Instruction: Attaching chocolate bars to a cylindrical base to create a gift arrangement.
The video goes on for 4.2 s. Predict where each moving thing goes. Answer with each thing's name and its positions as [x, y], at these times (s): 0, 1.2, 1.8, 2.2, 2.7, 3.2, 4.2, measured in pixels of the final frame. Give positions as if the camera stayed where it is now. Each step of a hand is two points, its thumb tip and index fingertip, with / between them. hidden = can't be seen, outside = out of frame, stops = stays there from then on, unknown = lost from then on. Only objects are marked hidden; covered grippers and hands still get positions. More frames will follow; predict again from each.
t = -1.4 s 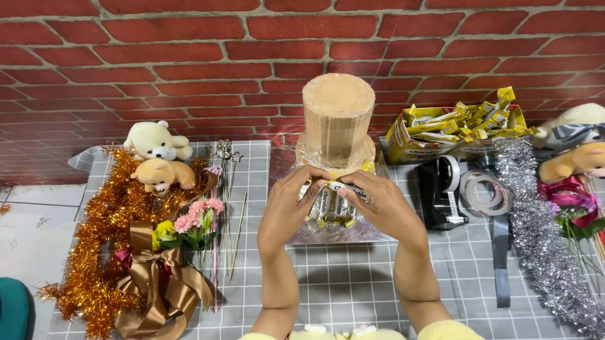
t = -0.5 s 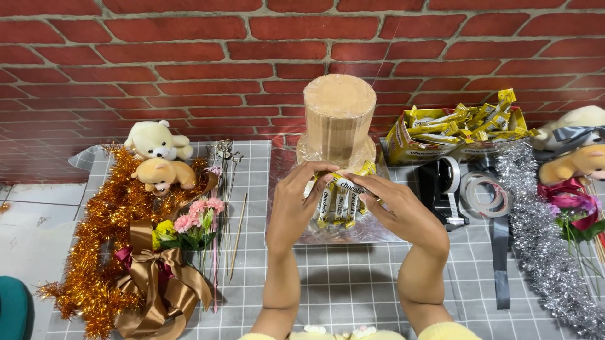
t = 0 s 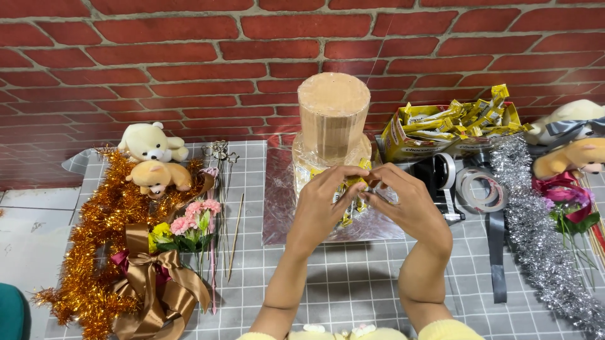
left hand: [365, 183]/[369, 168] [350, 193]/[368, 143] [357, 185]/[368, 146] [354, 197]/[368, 173] [356, 199]/[372, 169] [354, 200]/[371, 171] [353, 200]/[379, 158]
right hand: [364, 194]/[364, 181] [377, 172]/[374, 151] [381, 164]/[376, 156] [375, 163]/[372, 150] [376, 161]/[373, 148] [375, 161]/[372, 149] [383, 164]/[375, 155]

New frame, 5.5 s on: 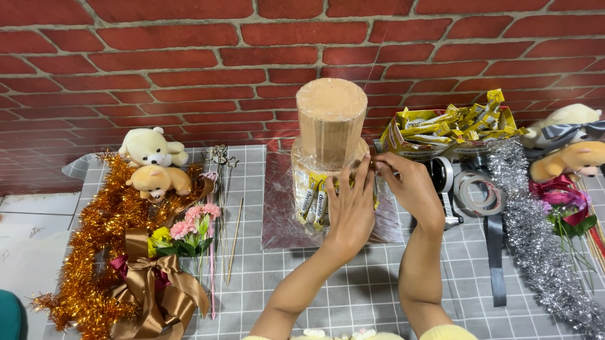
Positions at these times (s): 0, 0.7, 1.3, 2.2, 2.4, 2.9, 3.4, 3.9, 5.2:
small piece of clear tape: hidden hidden hidden [457, 222] [456, 223] [465, 224] [394, 162] [382, 148] [365, 152]
left hand: [361, 203]/[371, 173] [359, 203]/[372, 169] [362, 199]/[374, 168] [363, 199]/[373, 169] [363, 199]/[373, 169] [362, 200]/[373, 170] [367, 197]/[373, 169] [372, 195]/[374, 170] [377, 194]/[374, 170]
right hand: [381, 163]/[370, 160] [446, 156]/[439, 169] [454, 214]/[452, 213] [459, 228]/[455, 230] [459, 229]/[455, 231] [466, 230]/[465, 232] [402, 168]/[398, 170] [390, 146]/[382, 148] [375, 154]/[368, 162]

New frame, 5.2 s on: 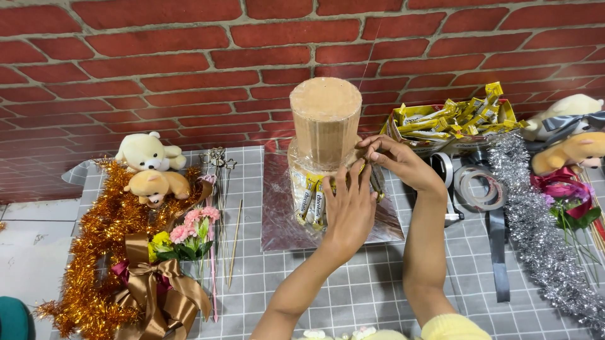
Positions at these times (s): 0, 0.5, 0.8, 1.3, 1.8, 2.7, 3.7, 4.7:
left hand: [374, 193]/[370, 169] [372, 192]/[369, 167] [372, 192]/[369, 167] [373, 192]/[368, 167] [371, 193]/[368, 170] [368, 193]/[369, 176] [337, 197]/[333, 179] [340, 200]/[331, 180]
right hand: [370, 153]/[363, 161] [366, 150]/[361, 155] [365, 151]/[359, 155] [363, 153]/[357, 154] [362, 154]/[359, 147] [366, 157]/[357, 156] [366, 174]/[356, 157] [348, 195]/[343, 171]

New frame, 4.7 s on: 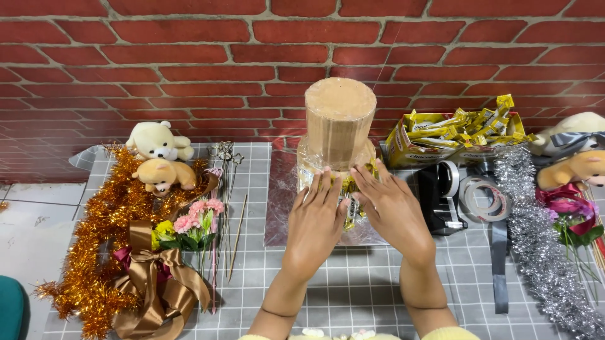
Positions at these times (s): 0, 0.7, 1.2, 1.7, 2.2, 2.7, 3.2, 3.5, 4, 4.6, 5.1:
left hand: [349, 199]/[340, 179] [348, 197]/[338, 176] [348, 195]/[338, 178] [348, 197]/[338, 178] [349, 198]/[339, 177] [348, 198]/[339, 178] [338, 192]/[326, 169] [340, 192]/[329, 169] [342, 192]/[332, 173] [360, 201]/[346, 179] [349, 203]/[346, 175]
right hand: [356, 195]/[352, 172] [359, 192]/[353, 170] [362, 186]/[351, 174] [367, 184]/[353, 171] [368, 184]/[351, 170] [367, 190]/[347, 175] [367, 187]/[349, 173] [371, 187]/[351, 173] [367, 186]/[352, 173] [364, 190]/[353, 176] [360, 192]/[353, 174]

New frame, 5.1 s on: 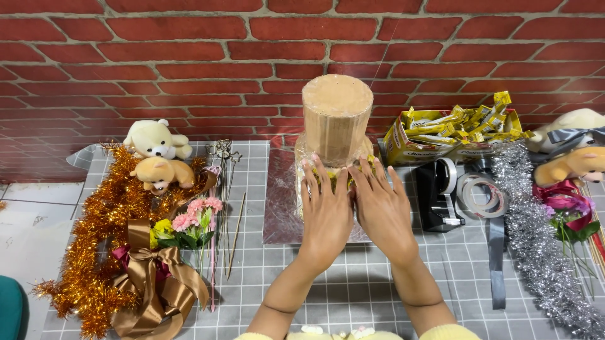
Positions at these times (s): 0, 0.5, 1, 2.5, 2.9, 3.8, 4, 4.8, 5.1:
left hand: [346, 199]/[343, 172] [340, 189]/[332, 170] [322, 180]/[307, 163] [349, 200]/[334, 175] [355, 206]/[342, 180] [359, 205]/[345, 177] [358, 205]/[344, 177] [348, 204]/[341, 177] [347, 197]/[337, 173]
right hand: [357, 188]/[350, 170] [364, 164]/[351, 163] [381, 159]/[370, 147] [352, 196]/[352, 166] [357, 212]/[343, 176] [363, 207]/[356, 162] [361, 211]/[351, 167] [352, 224]/[344, 190] [364, 186]/[362, 156]

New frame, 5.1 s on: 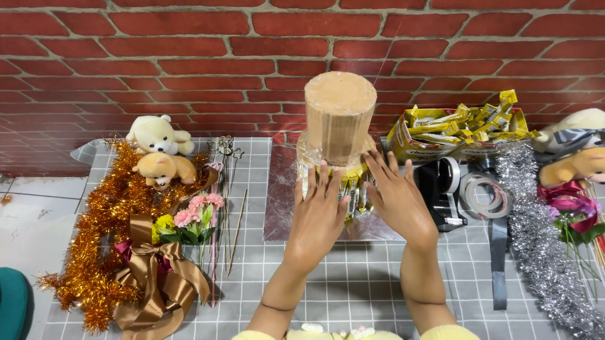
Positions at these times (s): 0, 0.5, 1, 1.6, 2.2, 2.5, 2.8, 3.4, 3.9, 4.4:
left hand: [349, 197]/[340, 171] [344, 193]/[333, 172] [320, 186]/[309, 157] [323, 184]/[315, 154] [325, 176]/[315, 150] [326, 181]/[313, 149] [322, 179]/[310, 146] [345, 185]/[326, 154] [350, 194]/[341, 175] [347, 190]/[336, 172]
right hand: [366, 185]/[365, 155] [370, 179]/[364, 153] [370, 187]/[362, 162] [364, 191]/[356, 164] [362, 193]/[356, 166] [370, 187]/[368, 157] [363, 190]/[361, 161] [362, 193]/[361, 162] [356, 199]/[350, 171] [372, 177]/[367, 152]

